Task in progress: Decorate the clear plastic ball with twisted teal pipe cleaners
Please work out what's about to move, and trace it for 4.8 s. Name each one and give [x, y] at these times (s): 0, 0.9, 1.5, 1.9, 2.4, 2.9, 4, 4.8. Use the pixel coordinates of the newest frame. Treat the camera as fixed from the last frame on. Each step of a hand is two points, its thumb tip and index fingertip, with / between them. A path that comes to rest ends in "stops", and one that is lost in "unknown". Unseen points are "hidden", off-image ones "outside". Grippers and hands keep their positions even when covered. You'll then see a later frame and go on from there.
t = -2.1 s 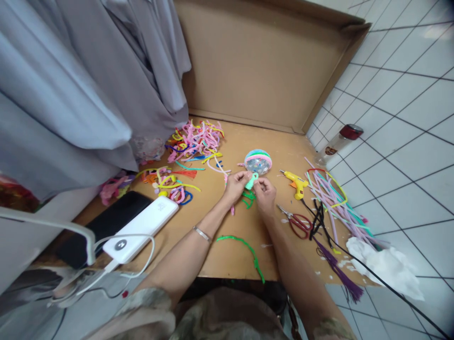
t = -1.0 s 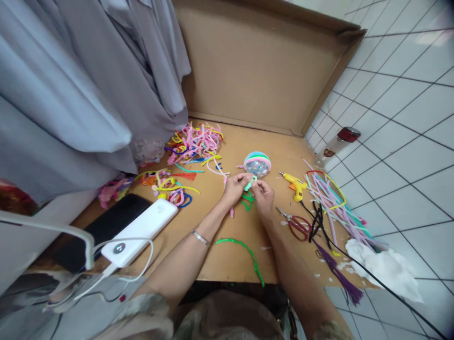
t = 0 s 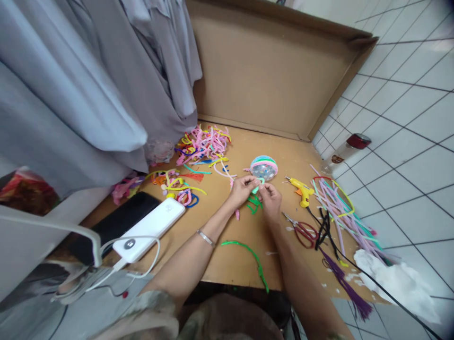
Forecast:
left hand: [263, 180]/[259, 185] [261, 181]/[256, 186] [258, 177]/[254, 188] [258, 181]/[256, 186] [259, 187]/[258, 182] [260, 190]/[255, 184] [262, 183]/[256, 187] [262, 183]/[255, 185]

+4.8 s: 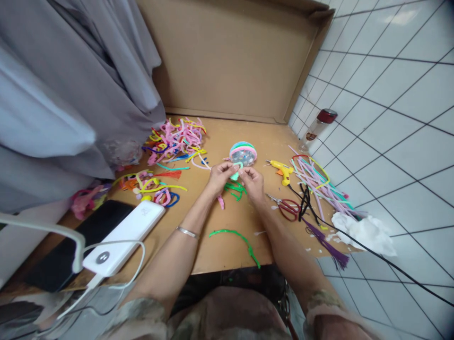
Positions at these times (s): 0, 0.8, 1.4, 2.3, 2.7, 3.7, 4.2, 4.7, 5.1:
folded mint-green pipe cleaner piece: [237, 173] [236, 174] [232, 171] [231, 171] [234, 171] [234, 173] [235, 176] [233, 175] [219, 162]
left hand: [241, 168]/[236, 172] [242, 169]/[239, 171] [238, 166]/[231, 173] [228, 158]/[231, 170] [235, 164]/[234, 171] [234, 170]/[233, 165] [236, 173]/[235, 169] [235, 167]/[235, 169] [218, 152]/[217, 158]
right hand: [239, 170]/[240, 175] [239, 171]/[240, 175] [234, 170]/[236, 173] [235, 173]/[236, 175] [234, 173]/[236, 176] [239, 169]/[239, 174] [241, 167]/[242, 172] [239, 167]/[240, 170] [230, 182]/[234, 186]

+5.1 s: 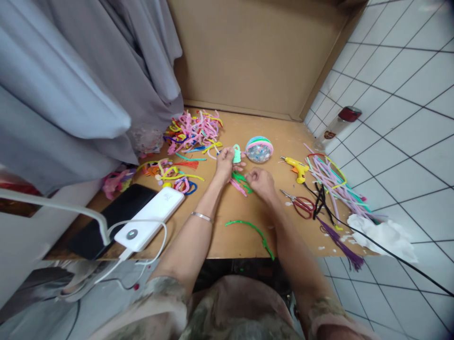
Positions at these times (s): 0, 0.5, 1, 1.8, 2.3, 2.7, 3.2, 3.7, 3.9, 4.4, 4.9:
folded mint-green pipe cleaner piece: [237, 155] [250, 162] [257, 162] [257, 159] [256, 160] [258, 159] [256, 161] [255, 161] [252, 160] [258, 159] [254, 159]
left hand: [237, 144]/[235, 151] [253, 161]/[250, 156] [253, 166]/[253, 160] [255, 161]/[249, 164] [254, 157]/[246, 166] [255, 157]/[246, 167] [254, 155]/[246, 166] [255, 156]/[250, 162] [253, 156]/[248, 161] [255, 157]/[252, 163] [256, 160]/[250, 165]
right hand: [245, 176]/[249, 179] [256, 162]/[254, 163] [261, 161]/[263, 167] [252, 164]/[254, 171] [251, 166]/[254, 174] [252, 165]/[253, 172] [250, 167]/[253, 175] [248, 167]/[252, 174] [249, 166]/[251, 170] [255, 163]/[257, 167] [256, 162]/[256, 164]

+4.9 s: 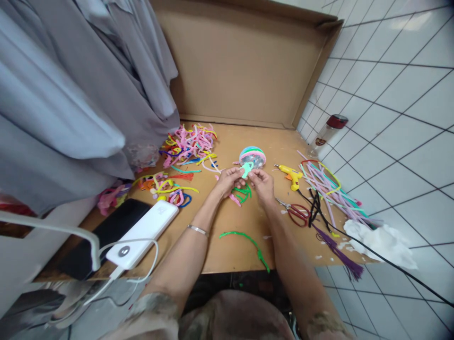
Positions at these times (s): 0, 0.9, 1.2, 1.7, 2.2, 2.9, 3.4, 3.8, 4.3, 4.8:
left hand: [248, 170]/[244, 175] [248, 178]/[245, 180] [250, 178]/[246, 181] [253, 179]/[248, 182] [253, 179]/[247, 182] [253, 180]/[248, 183] [252, 179]/[247, 182] [250, 179]/[245, 181] [251, 177]/[245, 179] [252, 174]/[245, 179]

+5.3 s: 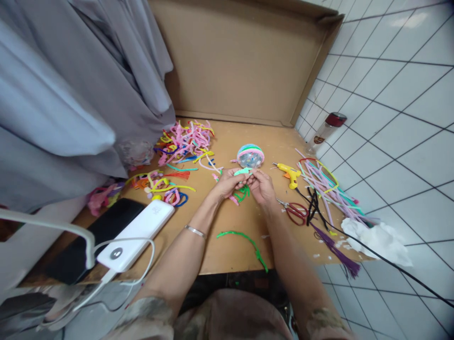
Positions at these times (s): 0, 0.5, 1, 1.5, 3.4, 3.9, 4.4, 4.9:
folded mint-green pipe cleaner piece: [243, 172] [242, 172] [236, 166] [238, 169] [241, 172] [242, 168] [224, 159] [227, 159]
long mint-green pipe cleaner: hidden hidden hidden hidden [311, 145] [295, 158] [258, 155] [269, 172]
left hand: [251, 176]/[245, 179] [252, 176]/[245, 179] [243, 168]/[239, 172] [240, 165]/[240, 175] [244, 172]/[244, 177] [245, 169]/[245, 169] [228, 158]/[228, 161] [233, 161]/[232, 162]
right hand: [249, 169]/[252, 175] [250, 168]/[252, 174] [250, 168]/[249, 172] [247, 170]/[246, 174] [351, 115]/[345, 116] [299, 112]/[304, 102] [238, 151]/[239, 152] [244, 161]/[245, 162]

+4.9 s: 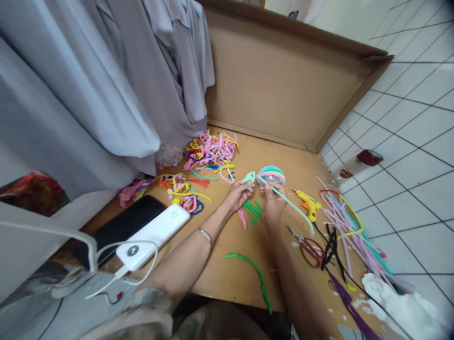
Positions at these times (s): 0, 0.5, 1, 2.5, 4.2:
long mint-green pipe cleaner: [289, 202] [290, 205] [275, 210] hidden [216, 229]
left hand: [254, 182]/[253, 181] [254, 183]/[255, 184] [250, 180]/[246, 181] [256, 183]/[257, 182] [244, 177]/[245, 178]
right hand: [265, 184]/[266, 185] [261, 186]/[263, 187] [259, 187]/[251, 197] [257, 190]/[253, 188] [245, 202]/[235, 196]

